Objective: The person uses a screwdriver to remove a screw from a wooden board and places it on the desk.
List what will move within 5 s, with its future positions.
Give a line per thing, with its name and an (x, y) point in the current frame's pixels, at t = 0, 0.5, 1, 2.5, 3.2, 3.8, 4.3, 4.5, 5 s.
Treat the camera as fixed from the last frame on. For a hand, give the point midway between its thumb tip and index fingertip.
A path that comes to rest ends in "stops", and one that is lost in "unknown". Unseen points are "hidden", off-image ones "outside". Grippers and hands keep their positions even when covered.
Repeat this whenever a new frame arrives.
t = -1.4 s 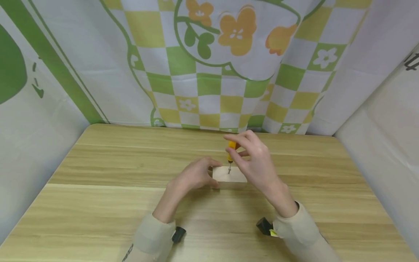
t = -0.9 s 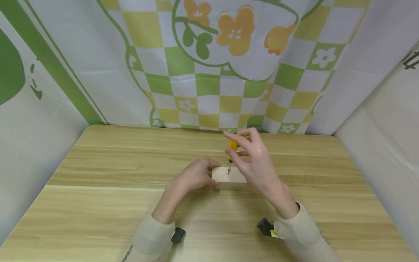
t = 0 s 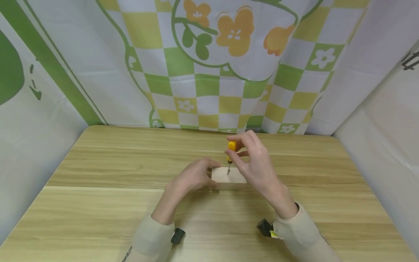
yellow-handled screwdriver: (230, 156) (231, 155) (232, 156) (234, 157) (235, 156) (239, 155) (245, 153) (247, 153) (258, 154)
left hand: (215, 175) (215, 175) (214, 175) (215, 175) (214, 175) (215, 175) (214, 175) (215, 175) (225, 171)
right hand: (221, 146) (224, 144) (222, 145) (224, 144) (226, 144) (231, 145) (237, 148) (241, 149) (253, 152)

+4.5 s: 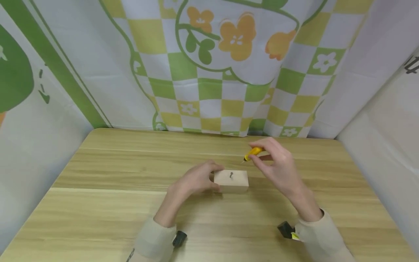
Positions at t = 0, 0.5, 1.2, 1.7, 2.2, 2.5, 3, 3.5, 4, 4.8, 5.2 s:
yellow-handled screwdriver: (249, 155) (260, 156) (267, 160) (268, 161) (271, 164) (271, 165) (273, 170) (274, 174) (274, 177) (271, 182) (271, 184)
small metal screw: (231, 175) (231, 175) (232, 174) (232, 174) (233, 173) (229, 170) (215, 165) (205, 166) (204, 169) (205, 174) (205, 177)
left hand: (217, 177) (228, 173) (227, 175) (226, 174) (228, 173) (224, 169) (211, 166) (202, 166) (202, 168) (201, 174) (201, 177)
right hand: (243, 152) (255, 154) (264, 162) (265, 164) (267, 166) (269, 168) (271, 172) (271, 176) (271, 181) (267, 186) (264, 188)

